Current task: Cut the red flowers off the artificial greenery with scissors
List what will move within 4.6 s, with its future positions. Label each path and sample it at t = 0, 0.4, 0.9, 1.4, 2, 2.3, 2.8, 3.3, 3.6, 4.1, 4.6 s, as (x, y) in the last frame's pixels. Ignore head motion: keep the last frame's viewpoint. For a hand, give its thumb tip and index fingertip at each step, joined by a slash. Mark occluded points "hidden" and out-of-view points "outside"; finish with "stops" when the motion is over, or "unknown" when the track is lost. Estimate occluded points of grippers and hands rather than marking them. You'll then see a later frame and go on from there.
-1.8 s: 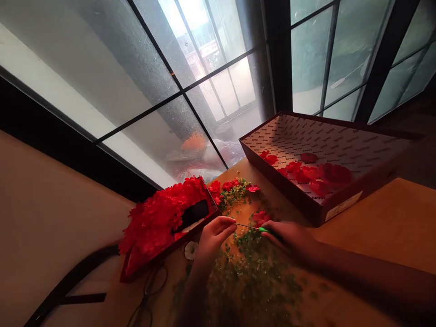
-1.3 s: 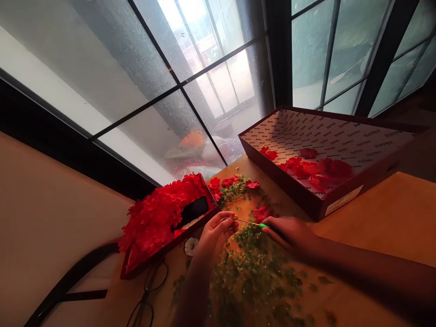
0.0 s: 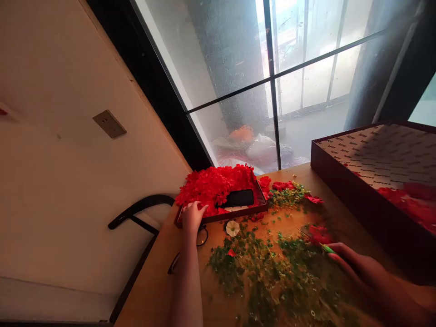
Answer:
green-handled needle tool: (327, 249) (327, 249) (325, 248) (324, 248) (316, 254) (316, 249) (327, 240) (332, 236) stops
red fabric flower: hidden hidden hidden hidden hidden (217, 186) (286, 225) (281, 228) (271, 225) (275, 227) (292, 233)
left hand: (205, 206)/(202, 203) (200, 202)/(200, 200) (202, 205)/(200, 202) (199, 196)/(197, 196) (200, 194)/(200, 187) (222, 187)/(219, 185) (287, 230)/(287, 227) (280, 232)/(274, 230) (275, 228)/(270, 224) (279, 222)/(276, 218) (291, 225)/(289, 219)
right hand: (329, 260)/(323, 258) (328, 258)/(323, 262) (327, 259)/(324, 260) (325, 259)/(320, 259) (320, 264)/(313, 264) (322, 257)/(318, 261) (332, 248)/(327, 252) (337, 243)/(327, 244) stops

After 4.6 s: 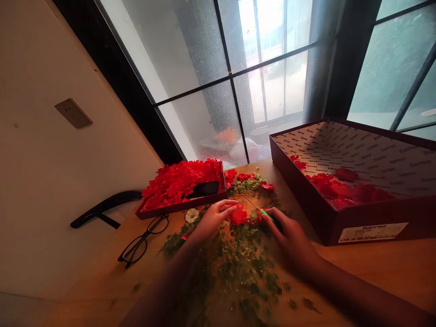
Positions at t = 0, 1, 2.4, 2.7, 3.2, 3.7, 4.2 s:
red fabric flower: (238, 215) (226, 205) (238, 210) (237, 210) (232, 203) (238, 205) (237, 204)
left hand: (236, 207)/(240, 204) (226, 210)/(229, 202) (238, 217)/(239, 209) (239, 215)/(239, 209) (234, 203)/(232, 197) (237, 207)/(236, 200) (234, 205)/(234, 203)

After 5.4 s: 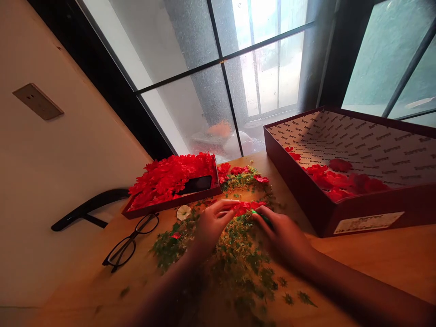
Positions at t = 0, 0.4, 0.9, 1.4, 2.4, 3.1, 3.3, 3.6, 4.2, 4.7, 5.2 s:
green-handled needle tool: (255, 213) (260, 218) (257, 226) (255, 226) (258, 210) (256, 216) (256, 217) (257, 217) (256, 218) (254, 226) (255, 239)
red fabric flower: (242, 208) (245, 213) (250, 224) (250, 225) (253, 211) (250, 216) (250, 217) (250, 216) (250, 217) (247, 225) (252, 237)
left hand: (240, 211)/(243, 205) (239, 209)/(241, 206) (245, 228)/(245, 227) (243, 227)/(244, 222) (222, 207)/(223, 209) (229, 205)/(221, 207) (229, 205)/(221, 207) (230, 206)/(222, 208) (235, 212)/(234, 209) (243, 226)/(243, 224) (250, 239)/(249, 239)
right hand: (255, 216)/(251, 216) (253, 219)/(247, 218) (251, 231)/(248, 233) (253, 230)/(247, 233) (258, 211)/(252, 213) (253, 220)/(252, 225) (253, 221)/(251, 224) (253, 220)/(251, 223) (253, 222)/(249, 226) (251, 231)/(247, 234) (255, 243)/(251, 244)

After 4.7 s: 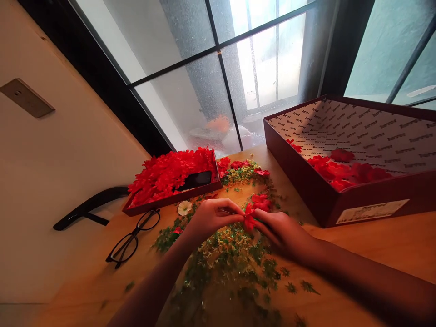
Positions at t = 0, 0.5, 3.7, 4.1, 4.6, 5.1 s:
green-handled needle tool: (256, 219) (257, 232) hidden (257, 207) (259, 203) (259, 202)
red fabric flower: (249, 218) (254, 229) hidden hidden hidden hidden
red fabric flower: hidden hidden (135, 194) (187, 183) (219, 201) (221, 201)
left hand: (245, 219)/(245, 217) (253, 232)/(252, 232) (133, 190)/(136, 187) (186, 184)/(187, 179) (220, 207)/(224, 206) (220, 200)/(219, 195)
right hand: (254, 224)/(249, 227) (258, 235)/(253, 237) unknown

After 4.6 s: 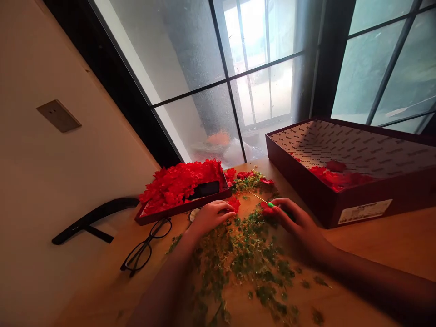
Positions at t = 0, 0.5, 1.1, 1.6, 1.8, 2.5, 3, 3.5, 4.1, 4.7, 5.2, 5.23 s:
green-handled needle tool: (270, 205) (270, 205) (270, 204) (269, 205) (269, 206) (275, 200) (272, 202) (269, 214) (270, 212) (270, 212) (268, 215) (267, 216)
red fabric flower: (233, 205) (233, 207) (224, 194) (234, 208) (234, 209) (239, 208) (245, 208) stops
left hand: (233, 212)/(235, 212) (231, 207)/(229, 202) (222, 196)/(223, 195) (233, 208)/(230, 203) (231, 208)/(228, 203) (250, 213)/(252, 215) (249, 215)/(250, 218) (241, 201)/(239, 202) (245, 203)/(239, 201) (249, 204)/(239, 201) (256, 212)/(255, 208) (257, 215)/(256, 211)
right hand: (274, 209)/(271, 208) (274, 209)/(270, 208) (274, 208)/(270, 207) (274, 208)/(270, 207) (273, 209)/(269, 208) (278, 203)/(275, 202) (276, 207)/(272, 206) (272, 218)/(266, 214) (273, 216)/(267, 212) (273, 217)/(267, 214) (271, 218)/(266, 216) (271, 219)/(266, 217)

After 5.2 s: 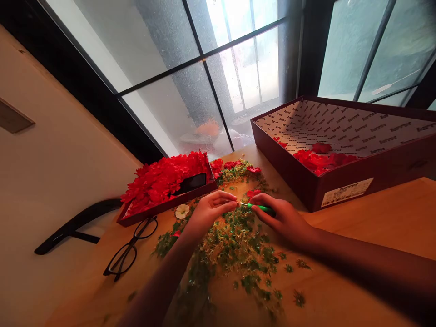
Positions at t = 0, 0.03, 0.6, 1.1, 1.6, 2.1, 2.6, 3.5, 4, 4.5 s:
red fabric flower: (221, 203) (221, 203) (221, 203) (221, 204) (217, 204) (220, 196) (223, 197) (228, 193) (231, 194) (236, 201)
left hand: (238, 205)/(237, 200) (239, 207)/(239, 203) (212, 188)/(214, 188) (218, 203)/(219, 197) (215, 201)/(218, 199) (217, 195)/(214, 193) (219, 193)/(222, 192) (223, 193)/(223, 188) (225, 195)/(225, 192) (229, 197)/(230, 195)

